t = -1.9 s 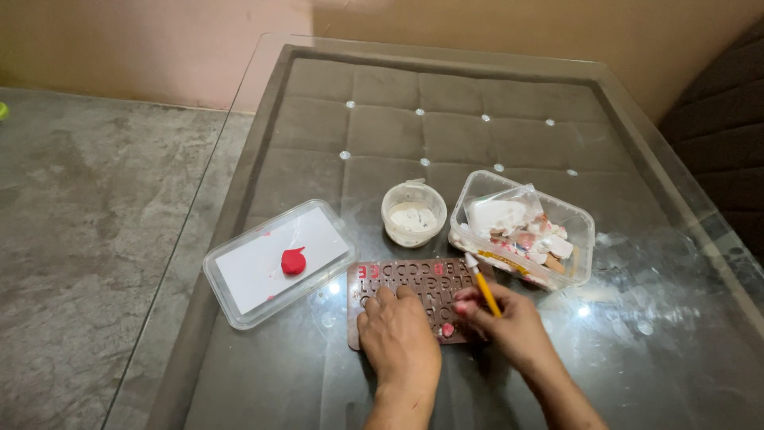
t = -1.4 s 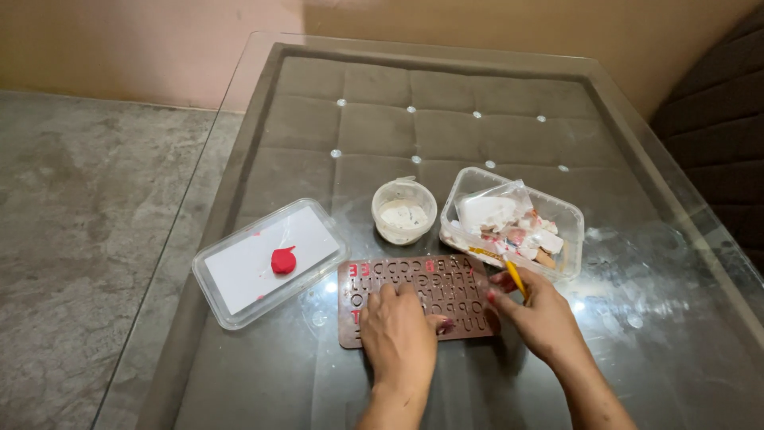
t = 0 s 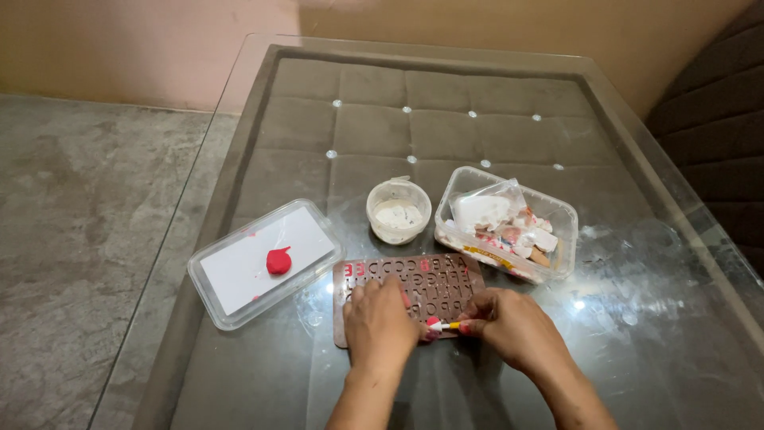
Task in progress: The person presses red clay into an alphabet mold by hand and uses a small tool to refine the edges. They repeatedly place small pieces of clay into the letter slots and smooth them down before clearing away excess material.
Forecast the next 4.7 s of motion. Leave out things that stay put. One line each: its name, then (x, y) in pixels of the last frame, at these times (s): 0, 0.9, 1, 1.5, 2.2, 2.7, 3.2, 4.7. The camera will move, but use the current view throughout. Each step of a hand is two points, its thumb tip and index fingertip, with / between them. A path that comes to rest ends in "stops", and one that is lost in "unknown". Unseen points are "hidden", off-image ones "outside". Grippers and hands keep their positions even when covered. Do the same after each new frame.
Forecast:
yellow sculpting tool with white tip: (454, 325) (454, 315) (456, 313) (450, 309) (463, 321) (463, 320) (459, 318) (459, 312)
left hand: (417, 329)/(400, 304) (409, 322)/(399, 297) (410, 323)/(399, 295) (408, 319)/(398, 295) (416, 323)/(398, 296) (415, 324)/(398, 294) (407, 317)/(397, 295) (413, 322)/(396, 298)
right hand: (465, 328)/(470, 320) (462, 317)/(462, 301) (462, 316)/(460, 299) (457, 309)/(455, 300) (468, 325)/(472, 317) (473, 323)/(475, 315) (466, 320)/(464, 307) (469, 316)/(472, 309)

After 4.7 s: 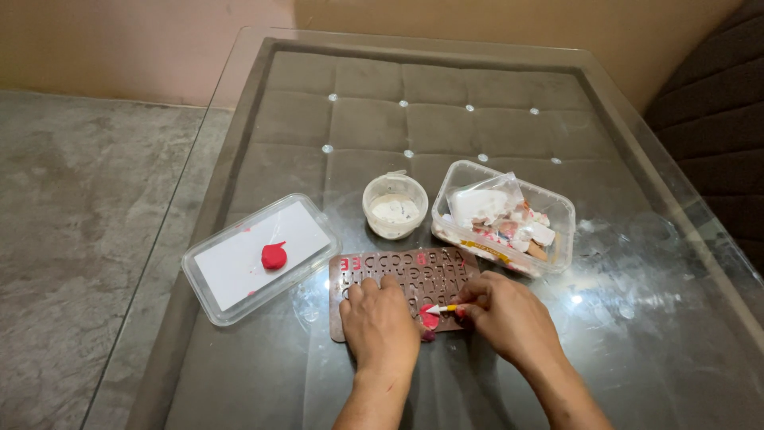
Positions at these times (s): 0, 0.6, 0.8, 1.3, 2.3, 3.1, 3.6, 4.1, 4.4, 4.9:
yellow sculpting tool with white tip: (455, 307) (460, 309) (456, 316) (454, 316) (464, 308) (464, 299) (451, 284) (445, 286) (435, 288) (443, 292)
small piece of red clay: (429, 318) (429, 318) (429, 318) (429, 318) (429, 318) (429, 318) (428, 313) (428, 311) (425, 309) (430, 302)
left hand: (408, 317)/(391, 293) (406, 318)/(390, 291) (407, 318)/(390, 292) (415, 326)/(389, 294) (407, 319)/(383, 292) (407, 317)/(385, 291) (403, 313)/(384, 288) (402, 312)/(384, 287) (394, 305)/(382, 288) (388, 302)/(382, 290)
right hand: (465, 310)/(467, 304) (465, 312)/(469, 306) (458, 319)/(461, 311) (459, 322)/(458, 306) (471, 311)/(469, 307) (467, 308)/(472, 296) (437, 318)/(448, 285) (431, 303)/(444, 289) (428, 306)/(436, 287) (437, 313)/(442, 295)

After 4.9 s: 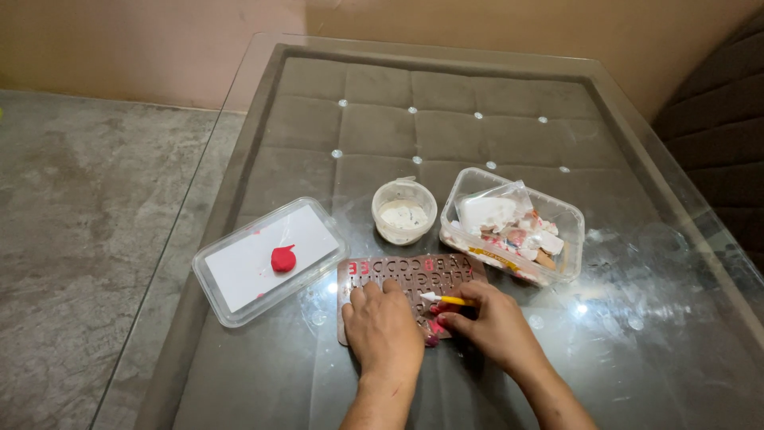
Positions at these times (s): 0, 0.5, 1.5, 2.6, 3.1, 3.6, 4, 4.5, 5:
yellow sculpting tool with white tip: (451, 300) (466, 284) (472, 274) (474, 275) (470, 280) (449, 297) (444, 295) (454, 275) (425, 287)
small piece of red clay: (439, 309) (452, 294) (462, 280) (463, 278) (460, 290) (443, 310) (443, 311) (437, 286) (439, 277)
left hand: (396, 308)/(391, 296) (407, 317)/(392, 295) (437, 312)/(396, 282) (434, 318)/(396, 281) (408, 298)/(379, 287) (422, 318)/(387, 290) (418, 311)/(385, 282) (425, 272)/(441, 280) (417, 291)/(428, 280)
right hand: (444, 320)/(449, 303) (454, 298)/(454, 293) (461, 279)/(456, 290) (465, 289)/(459, 284) (463, 294)/(461, 297) (447, 313)/(450, 304) (445, 315)/(451, 306) (441, 290)/(445, 282) (440, 294)/(438, 274)

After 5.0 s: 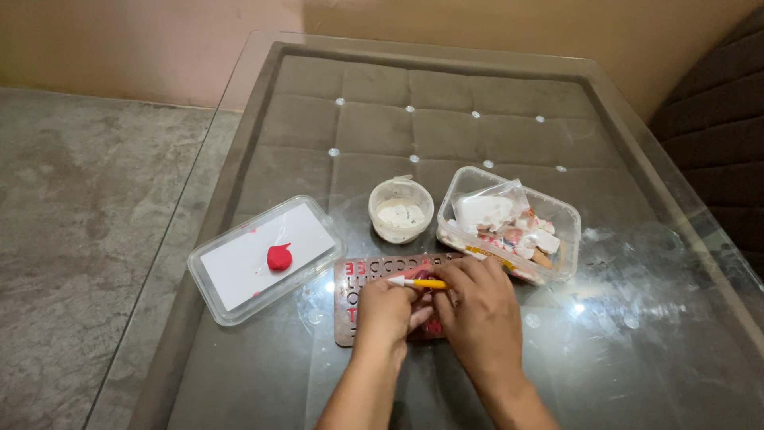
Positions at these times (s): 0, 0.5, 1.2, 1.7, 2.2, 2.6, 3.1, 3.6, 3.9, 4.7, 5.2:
yellow sculpting tool with white tip: (424, 283) (473, 265) (453, 281) (466, 281) (478, 267) (501, 258) (459, 273) (519, 258) (510, 255) (424, 269) (403, 278)
small piece of red clay: (438, 273) (440, 265) (438, 272) (437, 277) (458, 269) (475, 262) (477, 257) (479, 253) (469, 251) (406, 275) (397, 283)
left hand: (415, 288)/(426, 277) (426, 268)/(433, 262) (426, 272)/(439, 271) (433, 270)/(443, 281) (425, 270)/(429, 268) (403, 256)/(401, 261) (424, 267)/(426, 282) (335, 233)/(355, 240) (326, 232)/(357, 242) (342, 242)/(354, 276) (362, 281)/(362, 275)
right hand: (439, 291)/(437, 271) (446, 267)/(456, 255) (458, 284)/(443, 258) (452, 287)/(442, 268) (460, 270)/(451, 263) (479, 261)/(468, 244) (431, 287)/(430, 267) (487, 254)/(482, 251) (484, 256)/(474, 245) (415, 282)/(408, 276) (402, 289)/(403, 280)

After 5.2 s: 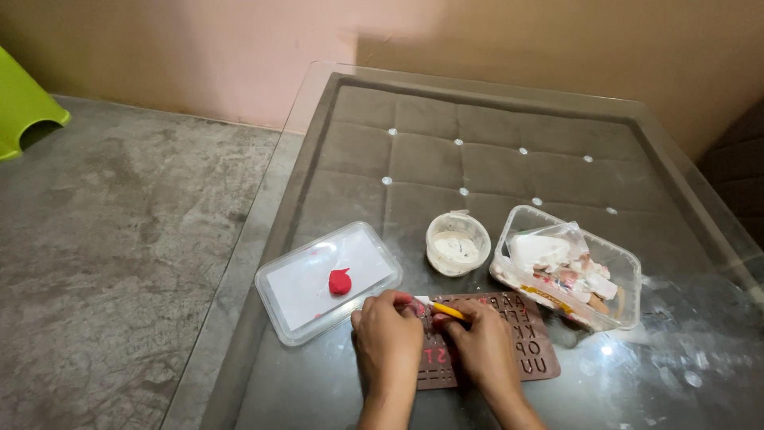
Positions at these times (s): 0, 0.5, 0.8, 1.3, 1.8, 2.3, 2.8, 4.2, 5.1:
yellow sculpting tool with white tip: (444, 309) (463, 295) (453, 312) (459, 321) (456, 324) (455, 320) (456, 325) (453, 318) (465, 315)
left hand: (405, 310)/(405, 304) (423, 315)/(406, 305) (421, 316)/(405, 306) (422, 315)/(405, 306) (421, 312)/(405, 307) (428, 335)/(405, 307) (430, 339)/(407, 306) (402, 329)/(406, 307) (404, 331)/(406, 307)
right hand: (443, 321)/(444, 311) (457, 313)/(450, 302) (461, 316)/(466, 312) (467, 327)/(463, 315) (463, 328)/(464, 319) (461, 323)/(463, 311) (462, 330)/(461, 312) (456, 325)/(458, 311) (470, 320)/(466, 308)

